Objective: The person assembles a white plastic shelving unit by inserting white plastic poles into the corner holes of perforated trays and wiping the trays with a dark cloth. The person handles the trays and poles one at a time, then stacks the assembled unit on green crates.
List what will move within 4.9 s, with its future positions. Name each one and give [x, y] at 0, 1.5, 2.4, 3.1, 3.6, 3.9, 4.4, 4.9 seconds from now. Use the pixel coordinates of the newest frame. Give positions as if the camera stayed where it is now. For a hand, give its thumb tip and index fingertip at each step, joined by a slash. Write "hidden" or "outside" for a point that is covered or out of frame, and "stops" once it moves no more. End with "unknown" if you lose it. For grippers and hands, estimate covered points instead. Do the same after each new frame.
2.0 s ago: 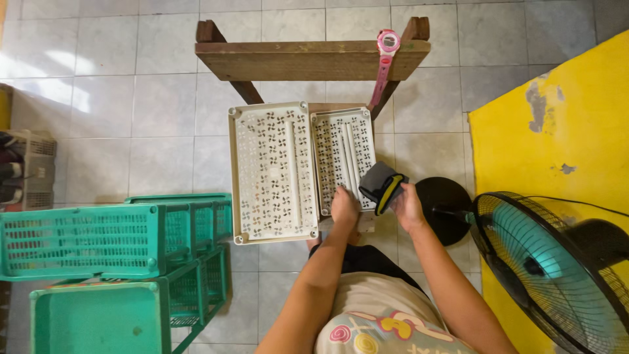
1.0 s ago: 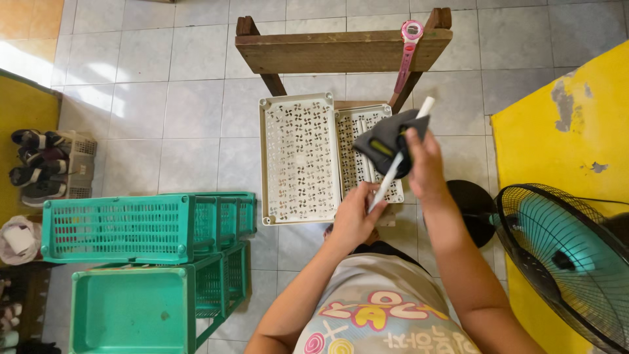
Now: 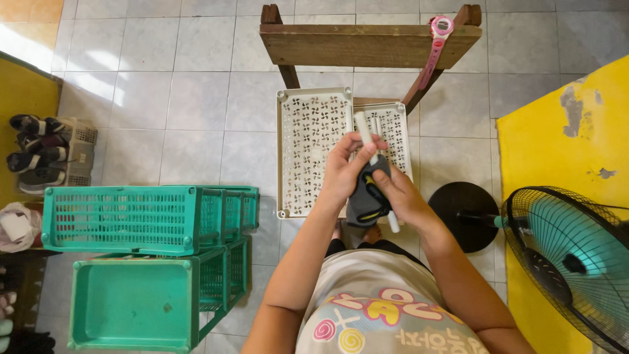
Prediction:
dark grey cloth with yellow lining: [370, 195] [421, 163] [435, 170] [395, 169] [419, 140] [403, 165] [389, 185] [377, 198]
white plastic pole: [376, 172] [335, 141] [338, 151] stops
white plastic pole: [390, 140] [390, 140] [381, 154] [414, 143] [427, 151] [423, 155] [403, 174] [384, 173]
left hand: [372, 144]/[375, 138] [343, 144]/[327, 138] [383, 182]/[372, 174] [402, 189]/[395, 189] [407, 195]/[392, 194] [406, 199]/[403, 208] [399, 143]/[411, 135] [378, 158]/[384, 157]
right hand: [378, 173]/[367, 162] [451, 161]/[432, 152] [473, 158]/[445, 157] [408, 169]/[406, 159] [448, 133]/[433, 127] [433, 149]/[414, 149] [417, 157]/[394, 156] [392, 174]/[375, 169]

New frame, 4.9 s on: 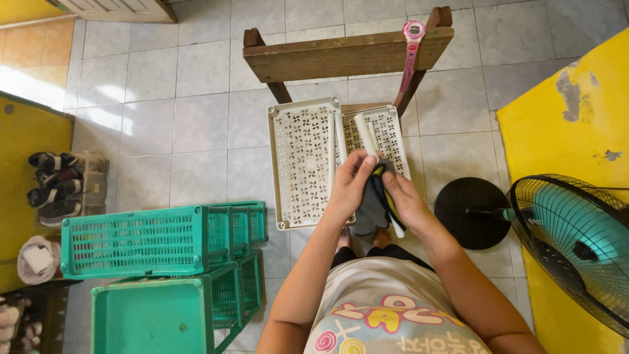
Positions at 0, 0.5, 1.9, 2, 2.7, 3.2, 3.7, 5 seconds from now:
dark grey cloth with yellow lining: [374, 200] [367, 208] [444, 171] [439, 173] [424, 135] [395, 157] [379, 194] [385, 165]
white plastic pole: [379, 175] [309, 150] [323, 164] stops
white plastic pole: [376, 143] [376, 143] [378, 148] [385, 150] [427, 159] [422, 142] [386, 162] [298, 162]
left hand: [371, 161]/[377, 159] [294, 139]/[297, 139] [390, 177]/[379, 175] [395, 174]/[388, 177] [403, 203]/[412, 202] [395, 194]/[386, 186] [382, 149]/[387, 134] [302, 162]/[295, 155]
right hand: [387, 175]/[371, 172] [365, 193]/[361, 187] [476, 166]/[461, 164] [468, 165]/[455, 166] [451, 120]/[440, 114] [416, 145]/[406, 139] [392, 170]/[378, 167] [383, 171]/[390, 157]

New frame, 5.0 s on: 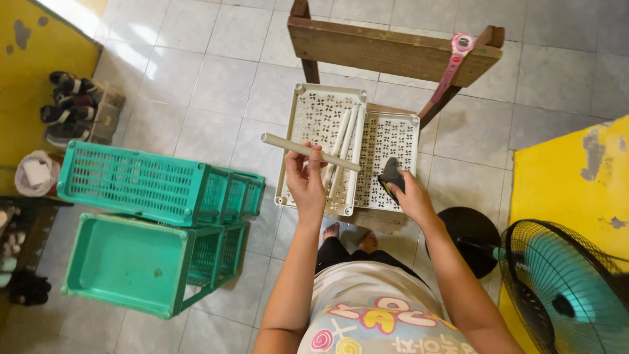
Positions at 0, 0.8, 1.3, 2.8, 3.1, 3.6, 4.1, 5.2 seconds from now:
white plastic pole: [344, 149] [344, 149] [344, 149] [344, 149] [344, 149] [344, 149] [344, 147] [250, 166]
white plastic pole: [336, 148] [336, 148] [336, 148] [359, 74] [373, 55] stops
white plastic pole: [311, 152] [299, 61] [303, 49] [293, 57] stops
left hand: [314, 154]/[309, 145] [291, 82]/[289, 68] [291, 68]/[290, 55] [352, 95]/[350, 82] [362, 67]/[361, 57] [360, 74]/[362, 61] [352, 137]/[338, 134] [249, 189]/[245, 174]
right hand: [390, 183]/[399, 171] [299, 92]/[297, 81] [297, 78]/[298, 72] [357, 108]/[359, 98] [364, 81]/[369, 73] [363, 86]/[367, 76] [368, 106]/[377, 92] [258, 193]/[258, 183]

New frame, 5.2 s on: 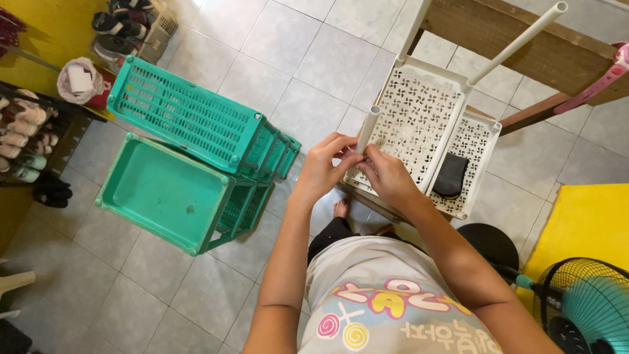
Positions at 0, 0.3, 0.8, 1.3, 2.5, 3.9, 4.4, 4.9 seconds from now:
white plastic pole: [367, 133] [373, 142] [358, 165] [353, 165] [363, 165] stops
white plastic pole: [441, 145] [441, 145] [441, 145] [441, 145] [469, 131] [445, 197] [441, 201] [441, 201]
left hand: [360, 158]/[360, 141] [359, 164]/[364, 147] [353, 174]/[354, 161] [351, 176]/[353, 165] [451, 183]/[448, 172] [448, 207]/[444, 203] [454, 196]/[449, 197] [444, 188]/[441, 189]
right hand: [359, 164]/[361, 154] [359, 169]/[361, 154] [355, 176]/[357, 164] [353, 176]/[355, 167] [453, 169]/[450, 163] [485, 197]/[485, 189] [452, 187]/[460, 172] [458, 187]/[461, 179]

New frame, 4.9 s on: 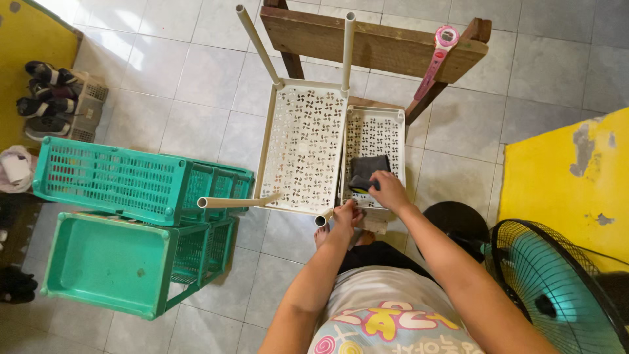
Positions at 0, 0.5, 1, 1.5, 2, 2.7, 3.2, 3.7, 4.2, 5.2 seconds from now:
dark grey cloth with yellow lining: [369, 172] [393, 185] [437, 213] [455, 175] [437, 174] [422, 209] [417, 207] [404, 227] [459, 232] [469, 198]
white perforated plastic tray: [374, 157] [397, 179] [438, 193] [448, 188] [441, 177] [447, 165] [433, 140] [447, 160] [431, 201] [448, 192]
left hand: [355, 193]/[355, 194] [359, 233]/[357, 212] [388, 204]/[392, 208] [398, 197]/[403, 204] [392, 194]/[399, 193] [396, 185]/[402, 185] [388, 169]/[394, 176] [404, 171]/[407, 179] [444, 228]/[446, 205] [419, 169]/[412, 188]
right hand: [371, 187]/[372, 180] [403, 192]/[412, 181] [492, 196]/[521, 178] [424, 182]/[434, 158] [400, 198]/[400, 173] [409, 220]/[410, 205] [414, 229]/[413, 216] [392, 251]/[402, 227] [445, 248]/[453, 223] [454, 225]/[452, 213]

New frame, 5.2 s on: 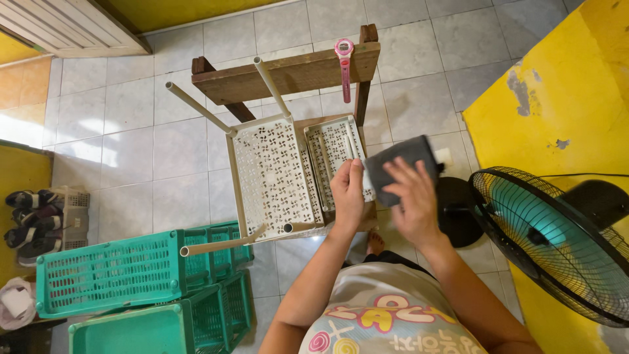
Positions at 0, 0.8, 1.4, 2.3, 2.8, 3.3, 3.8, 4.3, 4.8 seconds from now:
dark grey cloth with yellow lining: [401, 169] [392, 168] [393, 157] [425, 162] [462, 129] [440, 127] [424, 164] [379, 171] [380, 172]
white perforated plastic tray: [398, 172] [393, 167] [407, 158] [397, 178] [409, 166] [394, 173] [371, 156] [382, 162] [371, 167]
left hand: [357, 161]/[359, 179] [358, 156]/[355, 165] [328, 163]/[343, 180] [393, 193]/[386, 174] [372, 196]/[363, 191] [361, 203]/[361, 186] [348, 184]/[348, 164] [335, 168]/[359, 160] [325, 172]/[346, 163]
right hand: [403, 197]/[394, 187] [401, 179]/[399, 162] [395, 183]/[387, 167] [421, 181]/[402, 171] [462, 149]/[451, 125] [441, 138]/[442, 114] [424, 181]/[433, 152] [370, 198]/[354, 170] [376, 192]/[359, 171]

